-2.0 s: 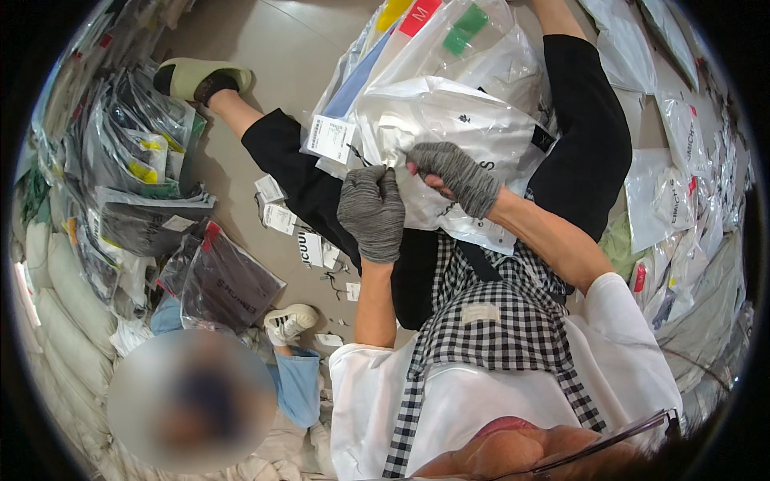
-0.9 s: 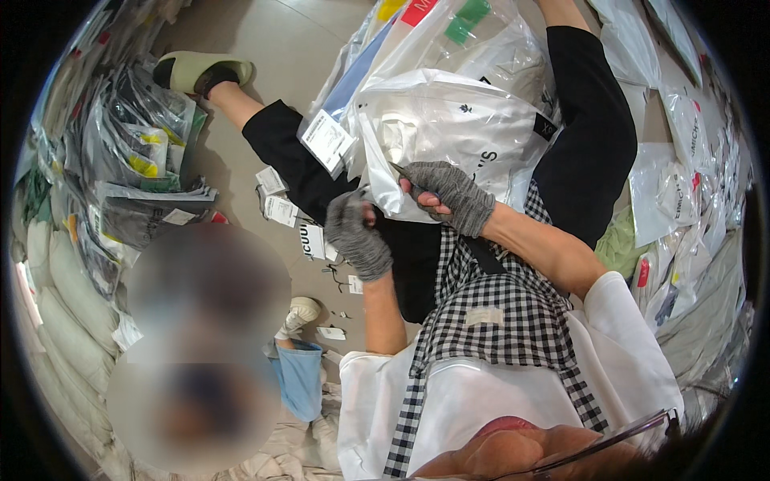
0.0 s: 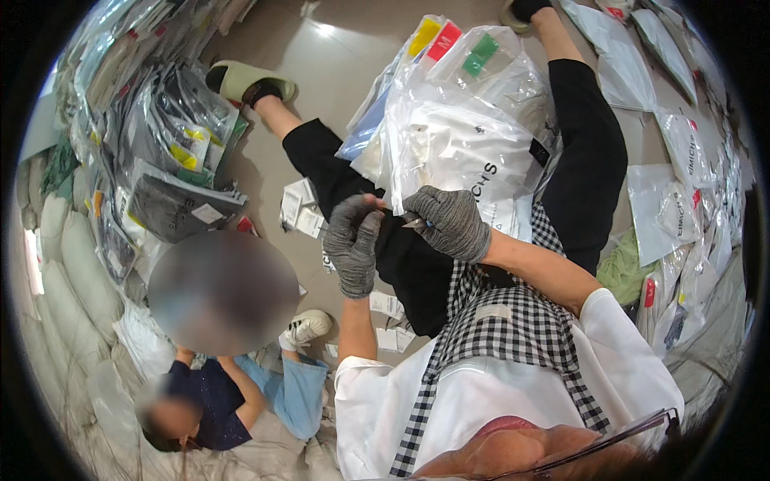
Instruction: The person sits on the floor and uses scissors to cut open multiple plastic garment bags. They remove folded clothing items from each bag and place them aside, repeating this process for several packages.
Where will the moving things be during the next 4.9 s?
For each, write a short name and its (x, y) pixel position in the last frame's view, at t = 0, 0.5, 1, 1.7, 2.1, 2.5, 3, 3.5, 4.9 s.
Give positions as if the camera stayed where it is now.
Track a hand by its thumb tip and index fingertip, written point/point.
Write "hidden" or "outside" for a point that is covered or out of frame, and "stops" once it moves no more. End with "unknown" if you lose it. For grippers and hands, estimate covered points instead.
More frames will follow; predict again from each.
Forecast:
small blue-handled scissors: (414, 222) (426, 278) (524, 245) (600, 215) (566, 145) (512, 70) (532, 76) hidden hidden
bagged white garment with black XS sticker: (463, 162) (466, 172) (453, 187) (679, 222) stops
bagged beige garment with red sticker: (511, 90) (511, 90) (511, 90) (493, 139) (439, 156) (448, 154) (456, 150) (466, 148) (483, 164)
white paper hang tag: hidden hidden hidden (521, 152) (478, 167) (485, 149) (492, 158) (501, 148) (497, 118)
left hand: (385, 213)/(379, 200) (373, 141)/(382, 132) (349, 144)/(345, 132) (420, 142)/(415, 142) (415, 225)/(413, 231) (474, 81)/(471, 73) (394, 80)/(386, 75) (426, 80)/(429, 76) (476, 89)/(474, 91)
right hand: (411, 223)/(411, 208) (428, 264)/(421, 244) (501, 152)/(501, 142) (620, 194)/(613, 183) (504, 85)/(514, 85) (497, 66)/(498, 60) (514, 69)/(516, 70) (482, 82)/(475, 63) (510, 167)/(510, 157)

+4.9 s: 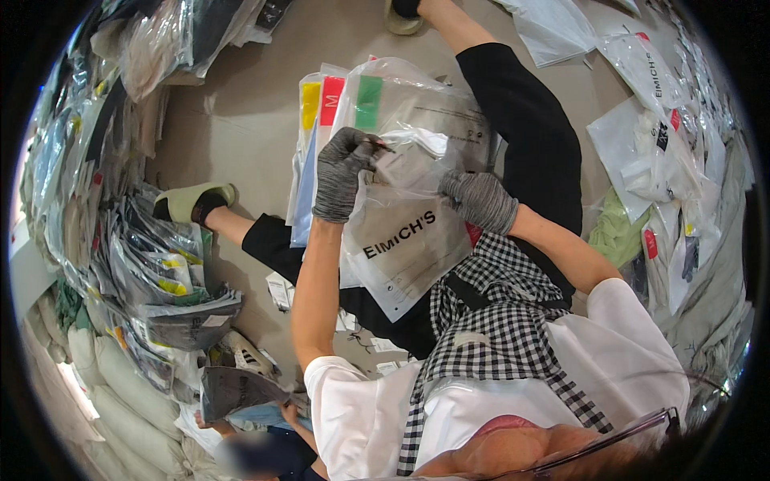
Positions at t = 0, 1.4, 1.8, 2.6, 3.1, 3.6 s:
small blue-handled scissors: hidden (406, 214) (402, 210) (392, 225) hidden hidden
bagged beige garment with red sticker: (407, 226) (403, 228) (403, 232) (399, 230) (389, 228) (388, 229)
white paper hang tag: (407, 165) (377, 205) (375, 217) (370, 243) (326, 321) hidden
left hand: (372, 146)/(372, 147) (376, 202)/(372, 194) (376, 203)/(374, 203) (365, 233)/(362, 230) (330, 301)/(331, 296) (324, 195)/(317, 189)
right hand: (443, 201)/(441, 191) (395, 196)/(392, 221) (392, 194)/(388, 214) (379, 220)/(379, 233) (387, 227)/(396, 230) (351, 207)/(344, 193)

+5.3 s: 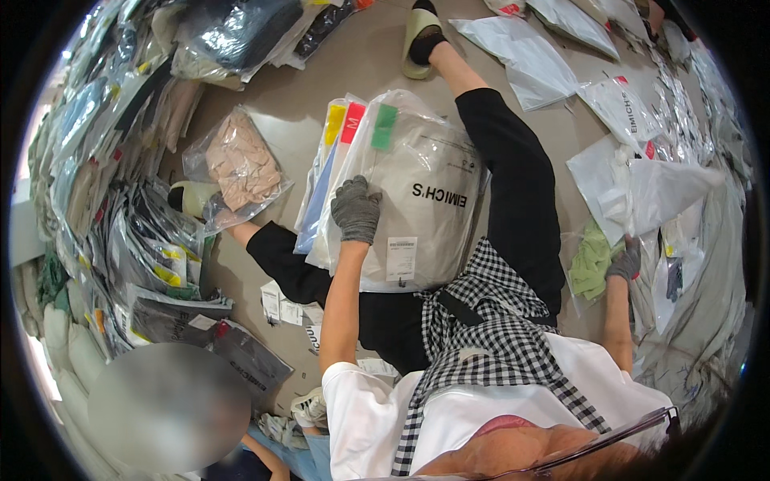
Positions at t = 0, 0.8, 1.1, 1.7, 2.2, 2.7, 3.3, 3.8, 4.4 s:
small blue-handled scissors: hidden (344, 191) (325, 200) (311, 155) (343, 242) (392, 208) (389, 204) (386, 201) (392, 243)
bagged beige garment with green sticker: (415, 192) (389, 220) (391, 213) (395, 207) (388, 209) (393, 207) (387, 211) (394, 209) (388, 213)
hang tag in a gray plastic sleeve: (401, 261) (373, 240) (374, 235) (367, 206) (354, 217) (357, 215) (291, 280) (441, 297) (395, 277)
left hand: (370, 196)/(356, 190) (310, 234)/(304, 232) (320, 233)/(320, 233) (363, 292)/(359, 293) (354, 276)/(346, 268) (351, 234)/(335, 221) (287, 291)/(290, 274) (409, 300)/(410, 286) (373, 263)/(376, 262)
right hand: (621, 235)/(621, 227) (341, 206)/(343, 194) (327, 212)/(319, 197) (306, 166)/(308, 157) (337, 251)/(347, 246) (370, 213)/(372, 216) (357, 231)/(348, 223) (373, 221)/(375, 222) (382, 248)/(378, 237)

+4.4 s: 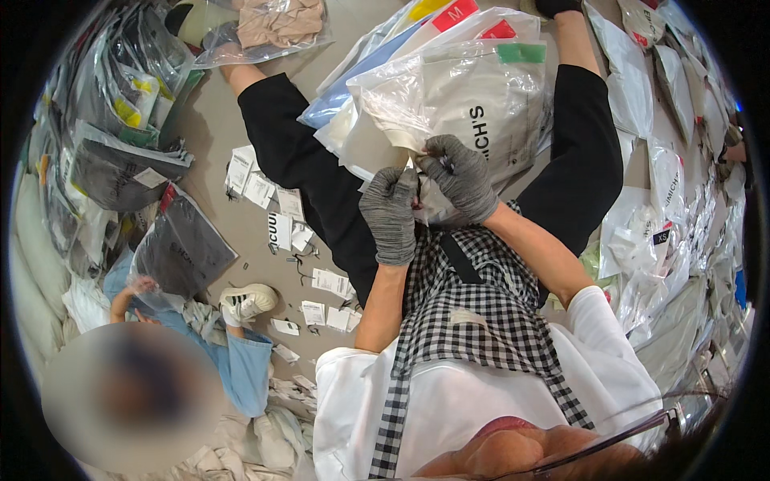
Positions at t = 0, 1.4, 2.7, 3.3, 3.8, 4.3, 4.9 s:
small blue-handled scissors: (440, 162) (419, 199) (412, 231) (407, 232) (409, 235) (431, 240) (404, 187)
bagged beige garment with green sticker: (445, 126) (434, 138) (430, 147) (427, 148) (423, 155) (421, 162) (426, 151)
hang tag in a gray plastic sleeve: (415, 198) (421, 224) (398, 247) (397, 249) (397, 251) (365, 256) (397, 225)
left hand: (410, 175)/(411, 174) (398, 208)/(398, 203) (393, 230)/(385, 228) (380, 232)/(373, 229) (373, 237)/(368, 235) (341, 249)/(316, 233) (336, 137)/(332, 128)
right hand: (425, 162)/(427, 148) (427, 218)/(416, 209) (405, 222)/(412, 244) (401, 229)/(407, 245) (393, 225)/(401, 243) (409, 250)/(427, 241) (387, 201)/(393, 189)

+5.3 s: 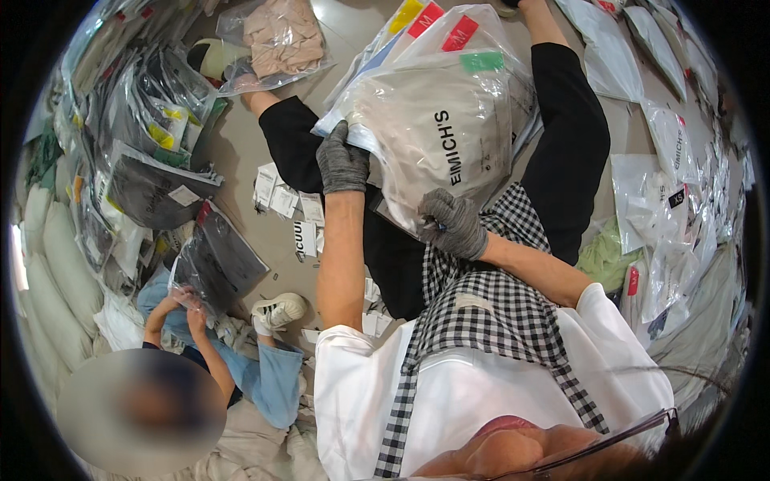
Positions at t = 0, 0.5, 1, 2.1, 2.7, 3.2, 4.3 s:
small blue-handled scissors: (433, 221) (436, 211) (389, 216) hidden hidden (364, 113) hidden
bagged beige garment with green sticker: (427, 138) (421, 138) (429, 135) (537, 100) (661, 246) stops
bagged gray-beige garment with red M sticker: (455, 36) (455, 36) (455, 36) (455, 36) (457, 103) (448, 109) (446, 104)
white paper hang tag: hidden hidden hidden (465, 187) (465, 187) (456, 177) (408, 153)
left hand: (347, 130)/(346, 120) (348, 213)/(352, 201) (369, 219)/(365, 211) (347, 126)/(344, 117) (391, 71)/(382, 58) (368, 136)/(364, 135) (369, 147)/(367, 135)
right hand: (418, 230)/(423, 211) (422, 214)/(426, 203) (378, 224)/(381, 207) (612, 144)/(612, 134) (536, 106)/(529, 99) (368, 120)/(362, 110) (392, 123)/(377, 114)

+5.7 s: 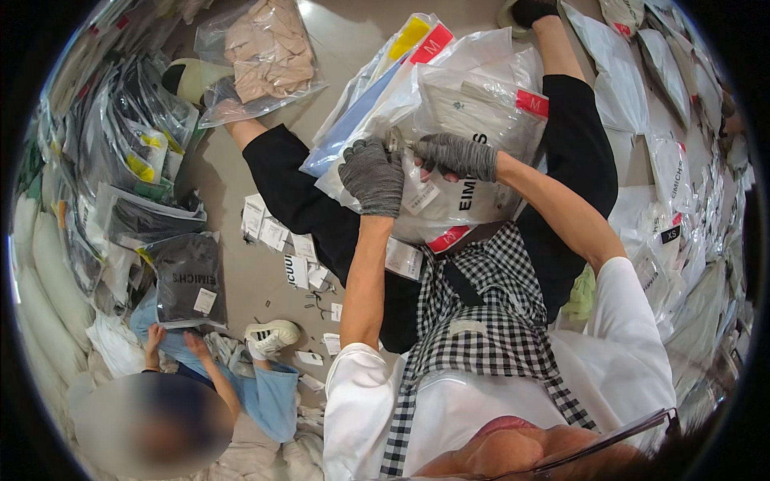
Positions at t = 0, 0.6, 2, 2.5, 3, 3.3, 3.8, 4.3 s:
small blue-handled scissors: (421, 147) (419, 161) (392, 164) (379, 168) (386, 168) (424, 176) (377, 240) hidden
bagged gray-beige garment with red M sticker: (457, 150) (460, 150) (450, 143) (448, 143) (446, 145) (432, 145) (439, 153) (451, 162)
white paper hang tag: (420, 196) (416, 193) (402, 194) (394, 194) (339, 187) (220, 186) (224, 249) (224, 249)
left hand: (396, 150)/(381, 149) (384, 161)/(378, 156) (360, 168)/(359, 161) (357, 164)/(354, 158) (325, 158)/(321, 152) (235, 227)/(223, 227) (357, 208)/(352, 225) (371, 203)/(383, 194)
right hand: (414, 149)/(419, 165) (407, 151)/(414, 173) (392, 168)/(402, 158) (387, 168)/(394, 158) (385, 170)/(385, 154) (401, 191)/(410, 167) (377, 246)/(374, 221) (420, 257)/(415, 243)

